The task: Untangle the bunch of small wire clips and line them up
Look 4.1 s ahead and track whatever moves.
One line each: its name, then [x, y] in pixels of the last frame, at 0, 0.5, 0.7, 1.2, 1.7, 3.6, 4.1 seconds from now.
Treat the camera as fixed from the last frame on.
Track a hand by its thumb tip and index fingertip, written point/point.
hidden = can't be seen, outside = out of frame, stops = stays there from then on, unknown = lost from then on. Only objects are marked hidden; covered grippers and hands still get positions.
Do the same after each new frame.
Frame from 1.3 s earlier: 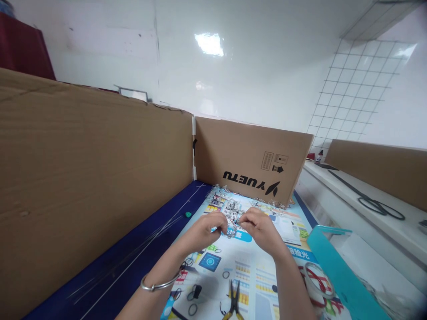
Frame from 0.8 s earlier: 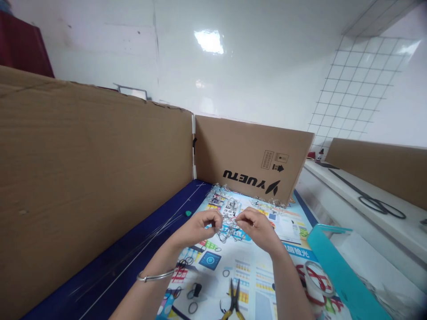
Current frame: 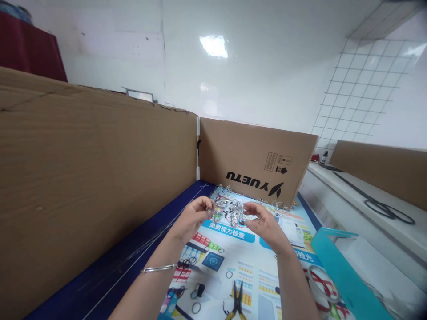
bunch of small silver wire clips: [230, 213] [231, 211] [231, 212] [234, 213] [236, 212] hidden [242, 194]
left hand: [213, 215]/[209, 208] [217, 212]/[213, 204] [215, 212]/[213, 203] [219, 212]/[217, 206] [219, 215]/[217, 206] [224, 231]/[225, 229] [225, 232]/[226, 229]
right hand: [247, 221]/[246, 206] [245, 217]/[246, 203] [246, 216]/[245, 205] [252, 213]/[249, 205] [253, 216]/[251, 208] unknown

